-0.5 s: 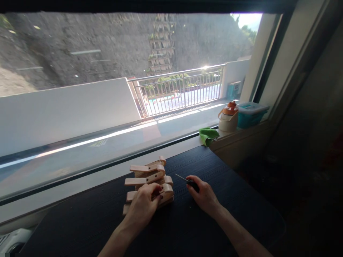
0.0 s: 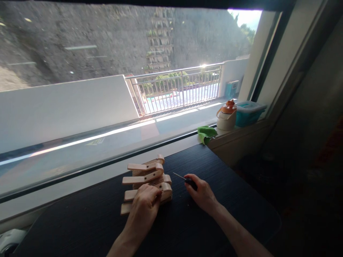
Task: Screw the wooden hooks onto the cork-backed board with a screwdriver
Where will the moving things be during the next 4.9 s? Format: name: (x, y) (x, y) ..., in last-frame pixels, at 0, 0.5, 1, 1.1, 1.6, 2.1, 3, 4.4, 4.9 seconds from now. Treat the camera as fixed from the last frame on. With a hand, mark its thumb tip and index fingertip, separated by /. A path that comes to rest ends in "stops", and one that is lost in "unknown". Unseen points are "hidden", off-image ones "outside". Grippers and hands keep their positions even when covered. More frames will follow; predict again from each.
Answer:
black-handled screwdriver: (187, 181) (188, 181) (183, 189) (182, 190) (189, 193) (161, 183) hidden hidden hidden
left hand: (161, 192)/(162, 199) (160, 193)/(162, 196) (160, 194)/(162, 194) (160, 193)/(162, 195) (161, 195)/(163, 193) (158, 194)/(159, 182) (157, 194)/(161, 189) stops
right hand: (186, 183)/(184, 178) (187, 183)/(184, 178) (189, 191)/(180, 187) (187, 192)/(180, 187) (194, 197)/(188, 190) (168, 187)/(171, 189) (159, 186)/(162, 192) (156, 188)/(160, 188) (153, 187)/(157, 187)

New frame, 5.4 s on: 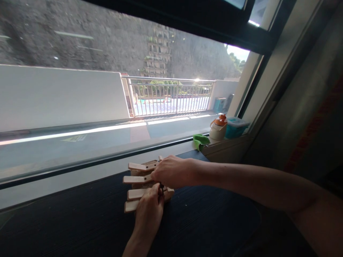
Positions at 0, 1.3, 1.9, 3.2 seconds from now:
right hand: (161, 183)/(161, 185) (164, 185)/(164, 187) (164, 191)/(163, 189) (164, 182)/(160, 184)

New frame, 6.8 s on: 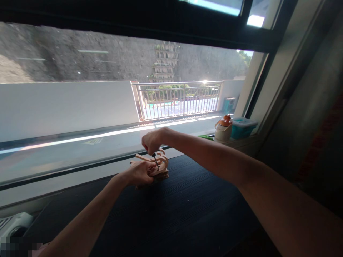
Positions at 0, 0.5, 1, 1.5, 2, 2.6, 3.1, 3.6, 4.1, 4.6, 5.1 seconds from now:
cork-backed board with wooden hooks: (153, 168) (142, 170) (128, 171) (132, 172) (128, 168) (126, 169) (126, 170) (129, 172) (131, 173) (148, 181) (131, 187)
black-handled screwdriver: (154, 157) (186, 144) (185, 173) (185, 173) (185, 173) (185, 173) (185, 173) (185, 173) (185, 173) (186, 168) (172, 169)
right hand: (151, 154)/(150, 152) (187, 144)/(185, 143) (187, 172)/(186, 171) (187, 172)/(186, 171) (187, 173)/(186, 172) (187, 173)/(187, 172) (187, 173)/(186, 172) (187, 173)/(186, 172) (187, 173)/(187, 172) (187, 168)/(187, 167) (176, 169)/(174, 166)

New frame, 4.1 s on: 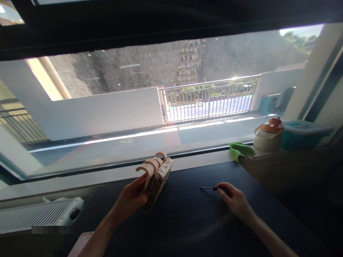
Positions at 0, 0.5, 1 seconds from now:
cork-backed board with wooden hooks: (157, 180) (174, 192) (157, 195)
black-handled screwdriver: (215, 188) (219, 184) (203, 185)
left hand: (151, 192)/(151, 173) (175, 218)/(188, 202) (148, 223)/(150, 216)
right hand: (219, 189)/(218, 187) (221, 184)/(219, 183) (208, 186)/(205, 182)

